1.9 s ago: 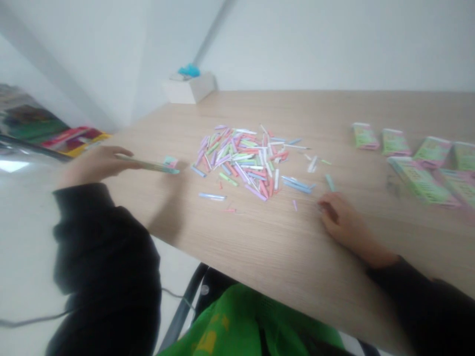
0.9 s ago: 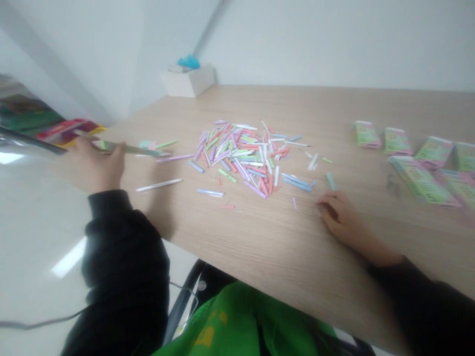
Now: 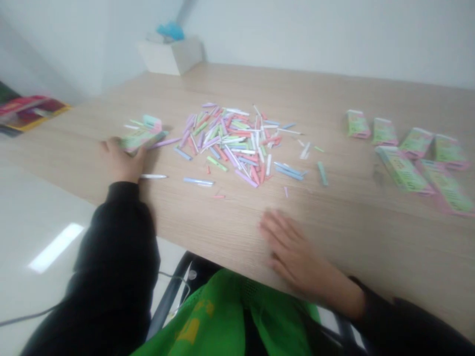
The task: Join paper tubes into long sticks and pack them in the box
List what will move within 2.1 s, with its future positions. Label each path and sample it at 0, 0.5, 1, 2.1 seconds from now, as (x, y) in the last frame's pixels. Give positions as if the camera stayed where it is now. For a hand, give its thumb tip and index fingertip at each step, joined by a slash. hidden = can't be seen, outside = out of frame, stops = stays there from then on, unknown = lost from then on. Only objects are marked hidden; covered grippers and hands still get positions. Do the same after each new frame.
green and pink pen box: (142, 136) (136, 123) (196, 108) (367, 212)
left hand: (147, 151)/(124, 142) (142, 143)/(117, 129) (189, 133)/(172, 114) (141, 176)/(143, 175)
right hand: (273, 249)/(263, 219) (284, 216)/(279, 194) (303, 205)/(303, 181) (349, 183)/(346, 176)

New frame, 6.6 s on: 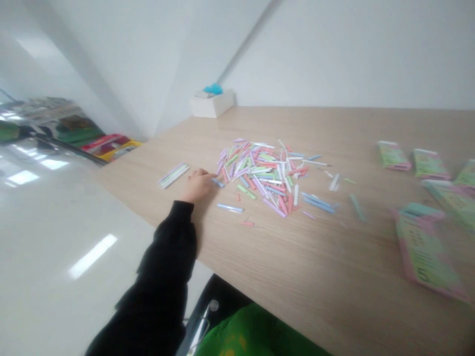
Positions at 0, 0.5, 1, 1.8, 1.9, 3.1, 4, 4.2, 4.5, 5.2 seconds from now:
light blue pen barrel: (217, 183) (213, 169) (302, 198) (297, 214) (295, 214) (313, 236) (294, 225) stops
small blue pen plunger: hidden hidden hidden (328, 207) (327, 206) (317, 232) (324, 248) (328, 247) (326, 249) (326, 251)
left hand: (210, 184)/(217, 177) (213, 172)/(214, 170) (299, 203)/(297, 205) (298, 221)/(298, 230) (295, 223)/(297, 228) (313, 232)/(310, 244) (328, 248)/(315, 254) (327, 250)/(323, 254) (318, 248)/(318, 247) (317, 248)/(320, 251)

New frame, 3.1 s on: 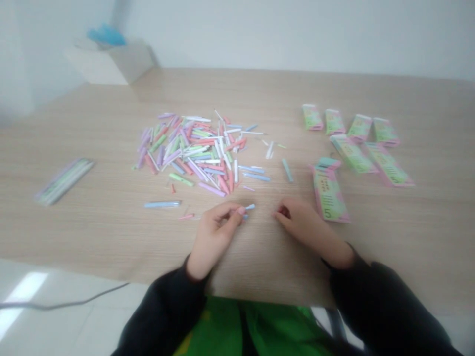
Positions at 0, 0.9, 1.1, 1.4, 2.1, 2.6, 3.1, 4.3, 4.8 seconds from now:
light blue pen barrel: (244, 214) (225, 210) stops
small blue pen plunger: (250, 207) (254, 222) (259, 220) stops
left hand: (245, 209)/(246, 220) (257, 222)/(248, 231) (257, 223)/(255, 227) (253, 222)/(253, 221) (252, 222)/(255, 224) stops
right hand: (276, 212)/(280, 216) (272, 210)/(274, 211) (276, 211)/(277, 208) (273, 219)/(270, 221) (272, 223)/(267, 226) stops

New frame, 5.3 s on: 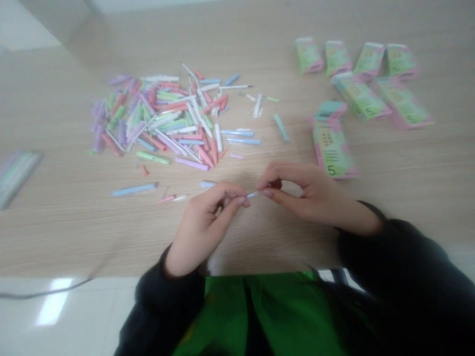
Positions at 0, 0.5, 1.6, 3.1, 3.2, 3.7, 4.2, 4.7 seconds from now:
light blue pen barrel: (209, 184) (209, 184) (209, 184) (224, 187) (223, 186) (223, 173) (253, 197) (252, 197)
small blue pen plunger: (252, 195) (251, 195) (250, 195) (256, 184) (260, 182) (268, 178) (268, 178) (264, 187)
left hand: (243, 199)/(247, 202) (243, 199)/(245, 202) (243, 200)/(247, 200) (218, 181)/(217, 188) (220, 185)/(221, 182) (223, 181)/(230, 174) (255, 202)/(258, 208) (256, 202)/(260, 210)
right hand: (262, 193)/(260, 197) (263, 193)/(258, 199) (259, 191)/(254, 196) (260, 189)/(244, 178) (265, 184)/(247, 169) (268, 180)/(260, 172) (261, 186)/(263, 176) (256, 194)/(249, 190)

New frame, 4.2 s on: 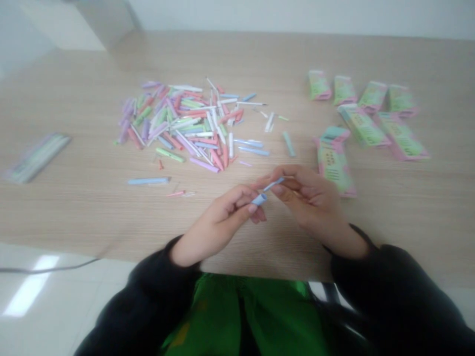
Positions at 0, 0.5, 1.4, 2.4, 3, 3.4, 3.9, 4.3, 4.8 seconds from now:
light blue pen barrel: (258, 201) (257, 201) (237, 201) (218, 183) (216, 183) (201, 178) (182, 180) (172, 178) (188, 189)
white pen refill: (252, 104) (252, 104) (252, 104) (252, 104) (252, 104) (252, 104) (252, 104) (252, 104) (243, 99)
left hand: (260, 205)/(262, 210) (262, 203)/(264, 212) (240, 189)/(244, 191) (213, 170)/(219, 176) (215, 172)/(215, 174) (199, 168)/(203, 168) (177, 182)/(184, 175) (172, 181)/(177, 181) (184, 192)/(193, 193)
right hand: (268, 189)/(270, 181) (263, 196)/(256, 193) (261, 199)/(255, 182) (232, 216)/(234, 220) (236, 212)/(242, 223) (245, 204)/(245, 207) (270, 145)/(262, 148) (288, 115)/(280, 121) (247, 103)/(249, 97)

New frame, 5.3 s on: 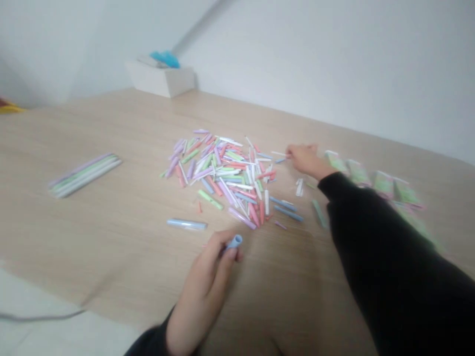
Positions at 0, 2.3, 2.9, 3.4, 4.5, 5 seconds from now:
light blue pen barrel: (234, 243) (235, 279) (216, 272) (211, 273) (217, 272) (219, 269)
white pen refill: (281, 154) (261, 261) (240, 249) (234, 252) (241, 253) (241, 250)
left hand: (236, 248)/(242, 252) (252, 271)/(252, 293) (235, 267)/(233, 271) (224, 271)/(227, 260) (236, 269)/(240, 263) (238, 265)/(238, 265)

